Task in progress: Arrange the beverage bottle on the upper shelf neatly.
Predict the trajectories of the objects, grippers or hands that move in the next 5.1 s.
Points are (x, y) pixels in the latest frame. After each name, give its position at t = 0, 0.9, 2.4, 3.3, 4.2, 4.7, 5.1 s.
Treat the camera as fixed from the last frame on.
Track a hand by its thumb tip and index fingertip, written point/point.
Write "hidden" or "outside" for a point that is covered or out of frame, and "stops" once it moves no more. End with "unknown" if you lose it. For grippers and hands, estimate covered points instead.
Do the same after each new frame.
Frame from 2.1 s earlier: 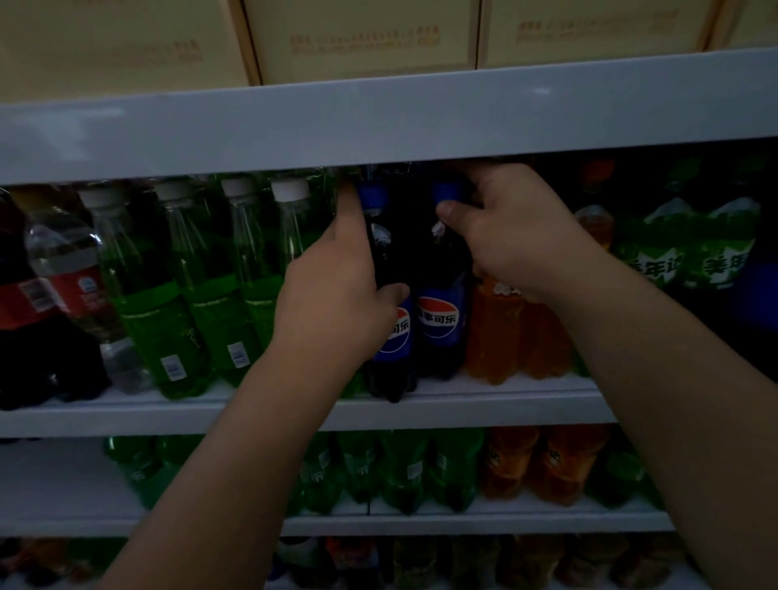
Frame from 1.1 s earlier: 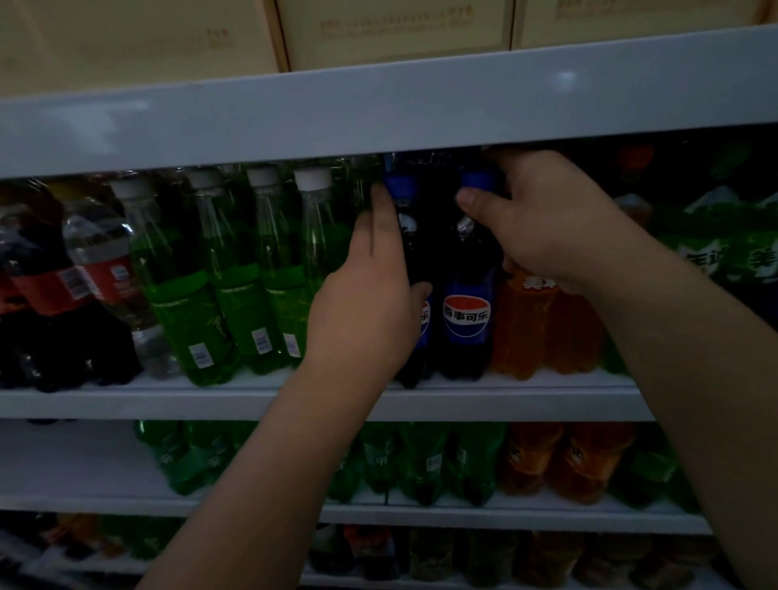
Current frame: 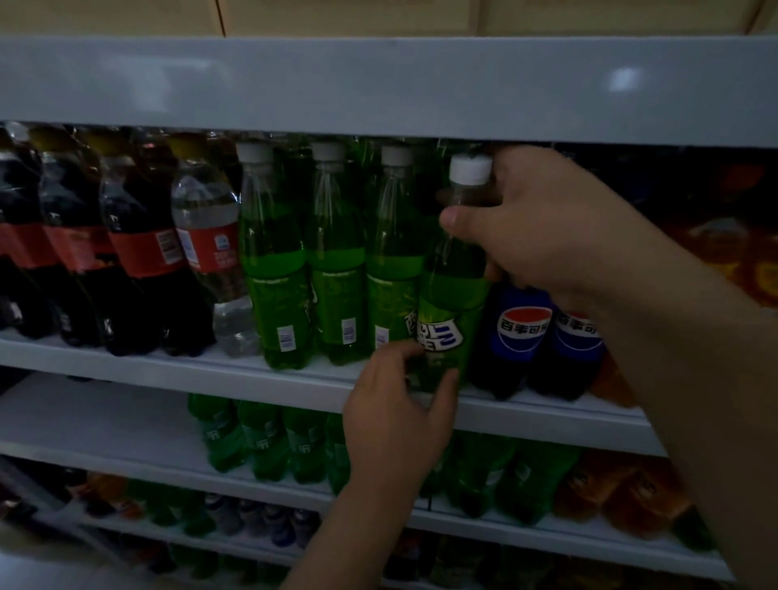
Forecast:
green soda bottle with white cap: (451, 282) (445, 260) stops
green soda bottle with white cap: (394, 262) (399, 263) (387, 274) (374, 257) stops
green soda bottle with white cap: (337, 259) (337, 259) (341, 285) (349, 260) (349, 260) (349, 260) (357, 269)
green soda bottle with white cap: (274, 262) (274, 262) (274, 262) (278, 261) (277, 261) (269, 260) (254, 246)
clear Fanta bottle with red label: (212, 247) (212, 247) (212, 247) (212, 247) (193, 235) (125, 198) (125, 198)
left hand: (448, 369)/(420, 345) (394, 206)/(366, 180) (409, 205)/(384, 199) (236, 317)/(196, 288) (244, 306)/(181, 248) (207, 320)/(178, 252) (199, 223)/(195, 162)
right hand: (441, 201)/(449, 195) (460, 258)/(492, 182) (419, 416)/(418, 378) (252, 323)/(306, 274) (241, 342)/(292, 283) (273, 322)/(284, 284) (309, 180)/(288, 178)

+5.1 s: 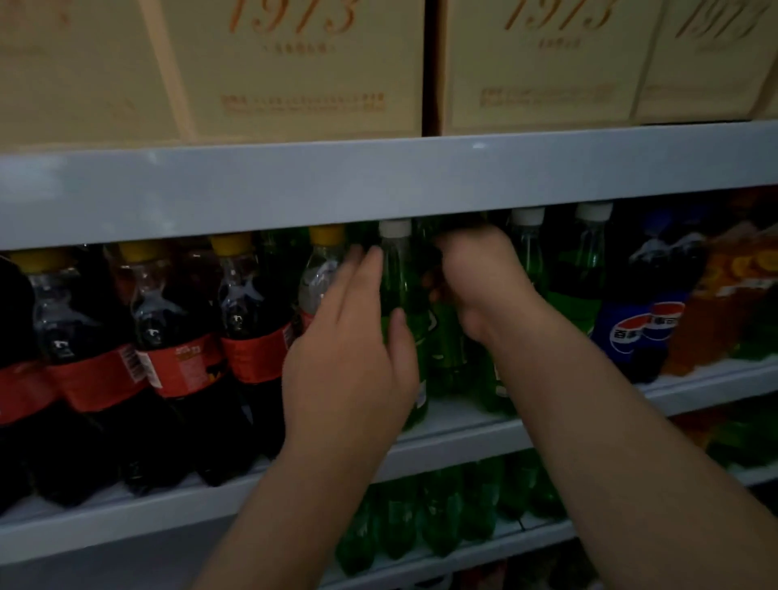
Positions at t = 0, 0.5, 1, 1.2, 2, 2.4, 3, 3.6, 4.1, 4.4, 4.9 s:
green soda bottle with white cap: (447, 316) (447, 321) (447, 314) (447, 316) (411, 296) (394, 286) (432, 314) (443, 317) (450, 325) (463, 313) (463, 320)
green soda bottle with white cap: (405, 316) (415, 321) (417, 326) (417, 326) (426, 343) (348, 383) (366, 359) (404, 316) (414, 332) (430, 322) (428, 335)
left hand: (396, 306)/(372, 246) (423, 294)/(384, 215) (421, 303)/(393, 223) (424, 304)/(392, 220) (468, 399)/(407, 269) (400, 430)/(310, 304) (427, 383)/(310, 273) (454, 340)/(361, 257) (457, 353)/(370, 278) (466, 348)/(389, 289) (446, 429)/(383, 371)
right hand: (437, 244)/(421, 245) (420, 229)/(411, 230) (404, 210)/(404, 213) (400, 201)/(388, 209) (453, 309)/(430, 296) (369, 376)/(355, 338) (411, 335)/(430, 301) (435, 352)/(465, 282) (430, 233)/(436, 220) (449, 232)/(452, 218) (457, 228)/(451, 215)

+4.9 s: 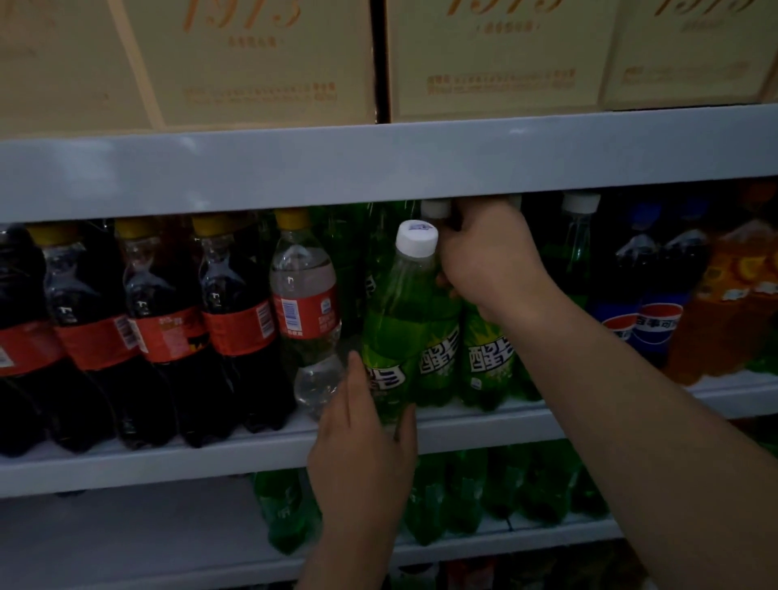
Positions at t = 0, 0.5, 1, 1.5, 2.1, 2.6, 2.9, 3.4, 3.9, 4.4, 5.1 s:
green soda bottle with white cap: (438, 310) (432, 309) (434, 310) (435, 315) (433, 312) (434, 316) (432, 313) (432, 312) (410, 310) stops
green soda bottle with white cap: (399, 322) (372, 312) (376, 318) (372, 315) (373, 314) (376, 316) (373, 317) (374, 315) (336, 336) stops
left hand: (415, 416)/(355, 355) (415, 385)/(353, 372) (413, 410)/(349, 364) (407, 404)/(348, 357) (407, 403)/(350, 356) (402, 408)/(353, 355) (400, 407)/(350, 358) (396, 409)/(352, 358) (219, 450)/(190, 423) (206, 441)/(185, 411) (322, 434)/(310, 365)
right hand: (427, 217)/(425, 204) (415, 216)/(421, 207) (417, 217)/(429, 215) (425, 219)/(432, 215) (415, 216)/(429, 218) (414, 237)/(429, 246) (413, 241)/(428, 244) (417, 255)/(432, 242) (348, 310)/(351, 285) (247, 238)/(274, 224) (264, 238)/(269, 225)

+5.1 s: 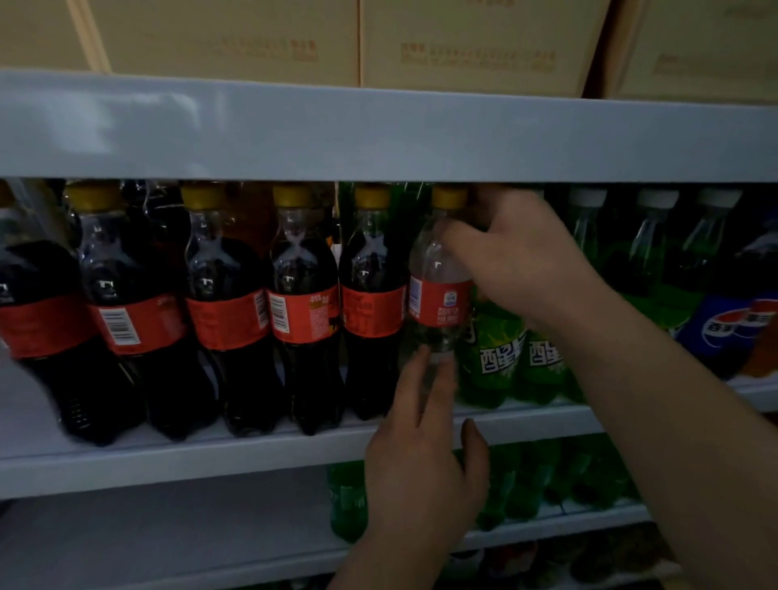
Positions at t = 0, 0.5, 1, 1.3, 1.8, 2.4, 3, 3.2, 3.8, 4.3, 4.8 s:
clear Fanta bottle with red label: (439, 298) (439, 301) (443, 298) (433, 356) stops
left hand: (479, 420)/(453, 350) (485, 436)/(451, 370) (478, 413)/(440, 348) (427, 415)/(405, 372) (329, 309)/(271, 288) (306, 299)/(257, 221) (338, 291)/(287, 254) (325, 290)/(286, 242) (341, 289)/(287, 234) (355, 285)/(300, 212) (338, 280)/(298, 228)
right hand: (434, 216)/(431, 203) (437, 229)/(440, 199) (442, 232)/(455, 214) (471, 255)/(487, 214) (335, 216)/(377, 209) (324, 227)/(359, 192) (330, 244)/(361, 215) (338, 247)/(357, 202) (342, 245)/(374, 218) (354, 241)/(372, 189) (351, 240)/(368, 189)

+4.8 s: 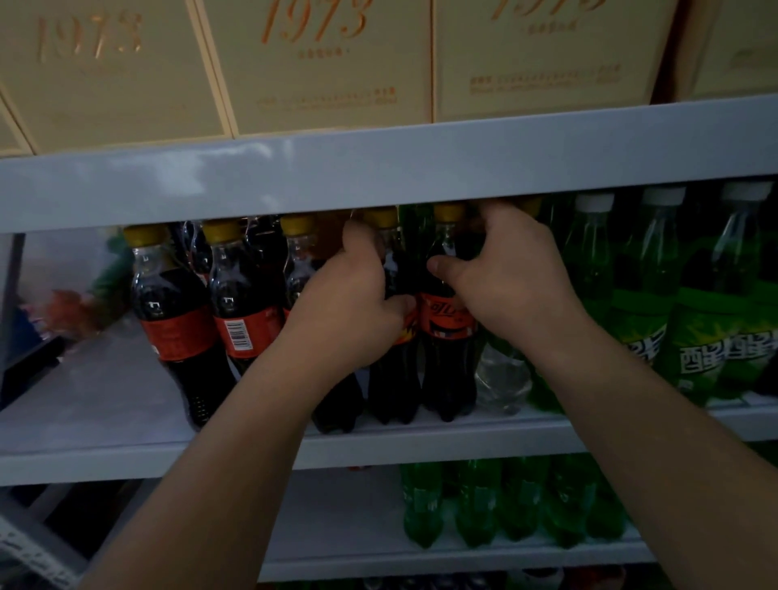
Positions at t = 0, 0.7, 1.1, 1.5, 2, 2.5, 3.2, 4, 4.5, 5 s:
Coca-Cola bottle with yellow cap: (310, 298) (310, 298) (321, 325) (312, 325) (316, 326) (318, 327) (321, 322) stops
left hand: (414, 289)/(380, 246) (347, 381)/(309, 364) (363, 391)/(299, 353) (351, 398)/(301, 347) (342, 396)/(295, 350) (363, 388)/(295, 346) (354, 382)/(292, 333) (299, 387)/(259, 370) (292, 390)/(231, 350) (292, 380)/(251, 338)
right hand: (425, 254)/(439, 207) (430, 423)/(420, 406) (323, 279)/(323, 229) (292, 248)/(294, 234) (286, 234)/(302, 241) (264, 234)/(288, 240) (292, 232)/(307, 236) (377, 394)/(368, 385) (316, 447)/(298, 447) (328, 453)/(311, 452)

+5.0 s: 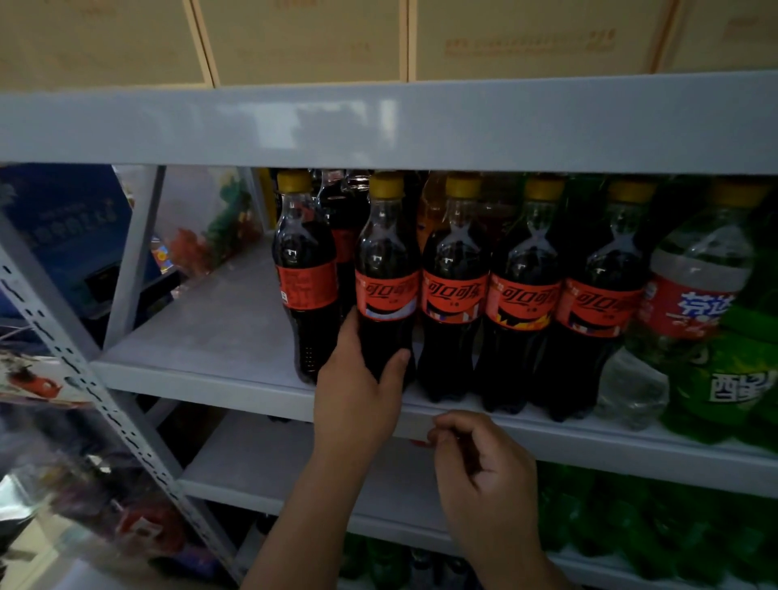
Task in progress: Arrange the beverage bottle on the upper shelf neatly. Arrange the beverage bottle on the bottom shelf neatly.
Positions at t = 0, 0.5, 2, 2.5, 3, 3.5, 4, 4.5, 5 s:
Coca-Cola bottle with yellow cap: (308, 283) (308, 283) (315, 281) (311, 284) (326, 285) (325, 296) stops
green Sprite bottle: (496, 493) (496, 493) (496, 493) (496, 493) (496, 493) (496, 493) (510, 486) stops
left hand: (404, 348)/(368, 299) (402, 351)/(375, 314) (337, 349)/(309, 305) (328, 350)/(320, 318) (341, 356)/(336, 315) (442, 532)/(435, 511) (526, 505)/(494, 453) (517, 523)/(488, 476) (518, 528)/(487, 486)
right hand: (440, 428)/(427, 424) (432, 440)/(421, 440) (386, 447)/(374, 451) (385, 455)/(377, 460) (387, 473)/(382, 474) (495, 575)/(493, 586) (552, 567)/(555, 552) (525, 523)/(583, 511) (540, 524)/(571, 500)

